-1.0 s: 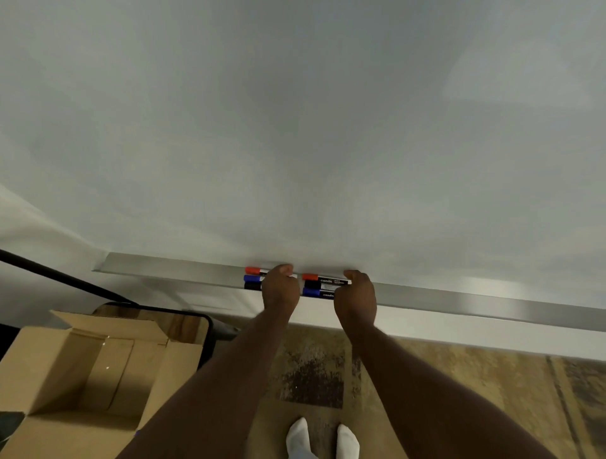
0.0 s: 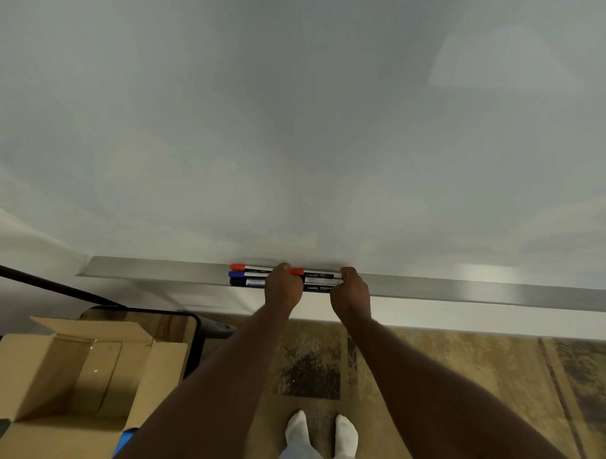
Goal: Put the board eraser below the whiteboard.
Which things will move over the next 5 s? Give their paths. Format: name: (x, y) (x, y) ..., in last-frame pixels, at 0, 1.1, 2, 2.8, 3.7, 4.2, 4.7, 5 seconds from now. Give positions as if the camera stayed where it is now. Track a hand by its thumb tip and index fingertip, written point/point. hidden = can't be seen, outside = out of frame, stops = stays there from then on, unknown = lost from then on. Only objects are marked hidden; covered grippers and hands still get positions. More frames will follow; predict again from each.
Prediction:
blue board eraser: (125, 441) (125, 441) (125, 441) (125, 441) (125, 441) (125, 441) (113, 446) (117, 438)
open cardboard box: (85, 390) (85, 390) (85, 390) (89, 378) (98, 358) stops
left hand: (290, 276)/(291, 270) (304, 349)/(268, 314) outside outside/(36, 458) outside/(57, 434) outside outside/(25, 455) outside/(43, 434)
right hand: (340, 285)/(339, 275) (310, 340)/(330, 302) outside outside/(134, 409) outside/(97, 412) outside outside/(97, 444) outside/(101, 436)

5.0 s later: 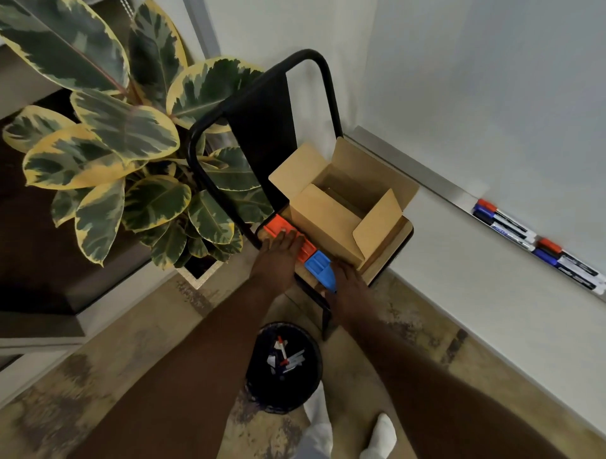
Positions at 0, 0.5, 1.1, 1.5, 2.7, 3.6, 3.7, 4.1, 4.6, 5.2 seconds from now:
red board eraser: (288, 237) (284, 239) (314, 276) (367, 300) outside outside outside outside stops
blue board eraser: (323, 272) (326, 277) (358, 292) (425, 309) outside outside outside outside outside outside
left hand: (288, 266)/(299, 233) (292, 260)/(300, 237) (317, 297)/(329, 268) (381, 328)/(396, 298) outside outside outside outside outside outside
right hand: (324, 290)/(334, 262) (330, 295)/(339, 264) (374, 321)/(375, 283) (454, 350)/(456, 302) outside outside outside outside outside outside

